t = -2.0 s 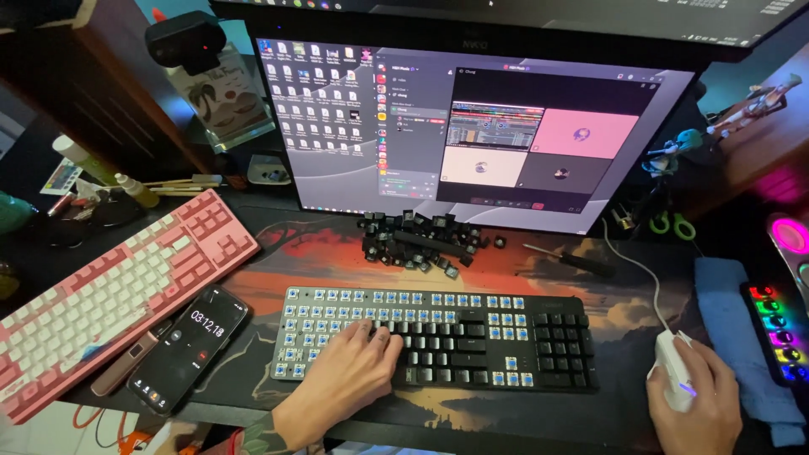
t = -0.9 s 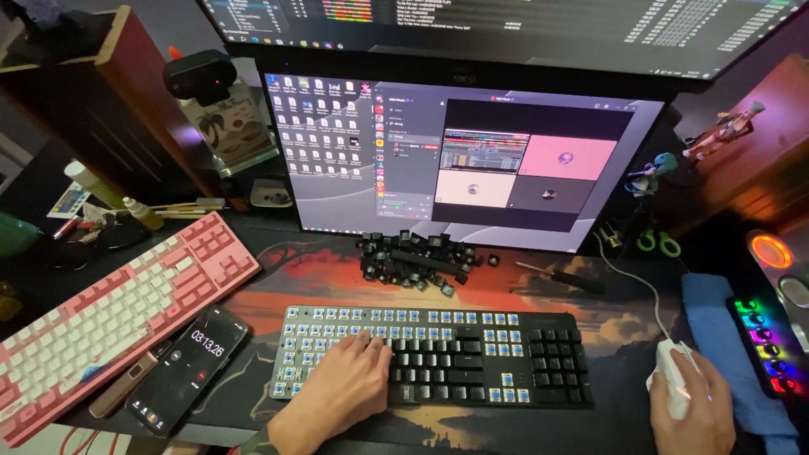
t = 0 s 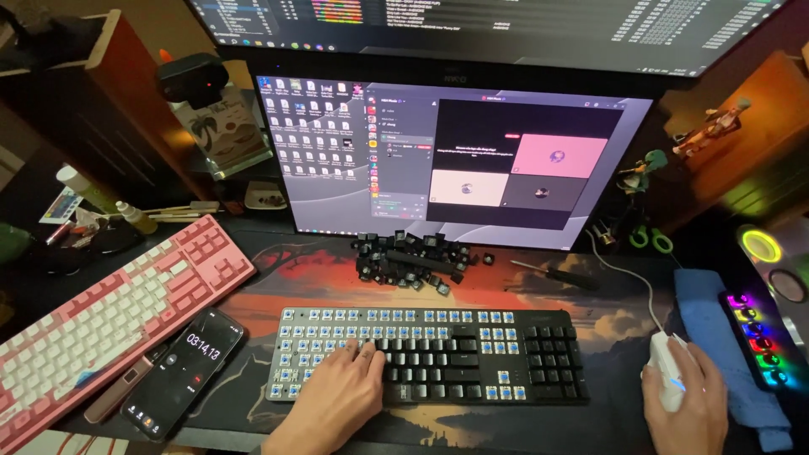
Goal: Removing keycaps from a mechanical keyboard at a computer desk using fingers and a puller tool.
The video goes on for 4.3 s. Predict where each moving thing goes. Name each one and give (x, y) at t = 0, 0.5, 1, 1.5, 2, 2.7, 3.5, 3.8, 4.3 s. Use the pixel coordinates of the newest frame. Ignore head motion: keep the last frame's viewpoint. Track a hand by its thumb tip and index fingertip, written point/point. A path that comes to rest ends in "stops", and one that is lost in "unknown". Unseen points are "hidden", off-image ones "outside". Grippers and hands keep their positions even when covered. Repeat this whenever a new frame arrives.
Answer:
left hand: (371, 375)/(373, 371) (384, 386)/(374, 363) (383, 383)/(374, 360) (364, 389)/(376, 355) (379, 367)/(371, 365) (379, 295)/(394, 280) (380, 385)/(385, 342) (374, 404)/(384, 355) (374, 400)/(384, 355)

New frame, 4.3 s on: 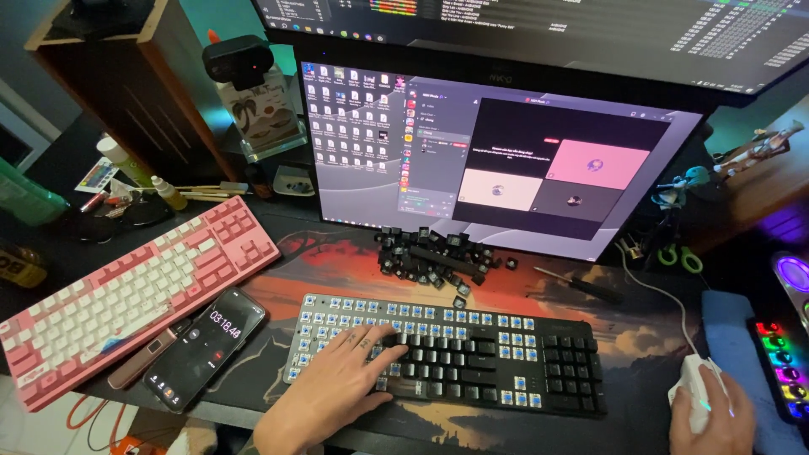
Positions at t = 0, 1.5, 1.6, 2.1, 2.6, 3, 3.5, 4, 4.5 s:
white wired mouse: (696, 393) (689, 393) (689, 393) (689, 392) (682, 392) stops
left hand: (390, 392)/(402, 349) (390, 384)/(400, 351) (390, 382)/(401, 351) (394, 376)/(399, 351) (396, 367)/(400, 347) (391, 354)/(396, 346) (396, 361)/(402, 341) (396, 336)/(398, 339) (398, 302)/(407, 284)
right hand: (684, 389)/(701, 367) (677, 391)/(693, 367) (678, 390)/(693, 368) (677, 391)/(695, 366) (670, 386)/(682, 365) (667, 386)/(684, 368) (671, 393)/(684, 368) stops

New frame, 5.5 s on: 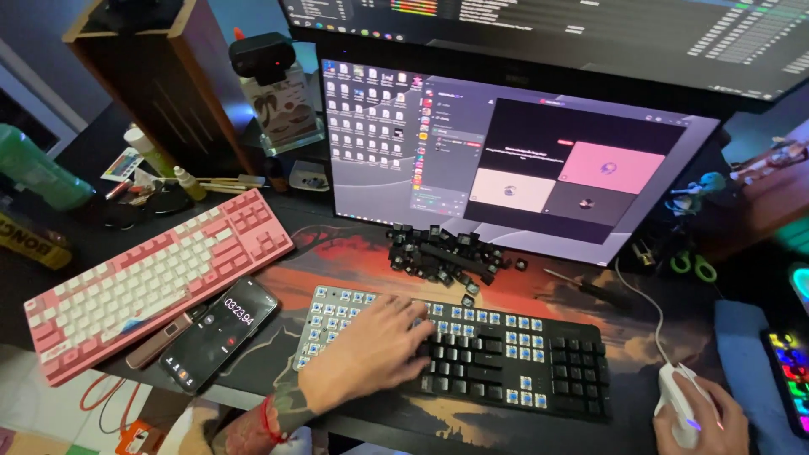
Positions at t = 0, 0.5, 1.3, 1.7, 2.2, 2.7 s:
left hand: (430, 360)/(426, 329) (420, 369)/(422, 339) (415, 379)/(431, 350) (404, 364)/(433, 335) (415, 280)/(461, 248) (435, 401)/(448, 347)
right hand: (666, 402)/(673, 372) (663, 404)/(669, 374) (676, 396)/(686, 371) (681, 400)/(689, 373) (678, 403)/(691, 373) (680, 408)/(703, 375)

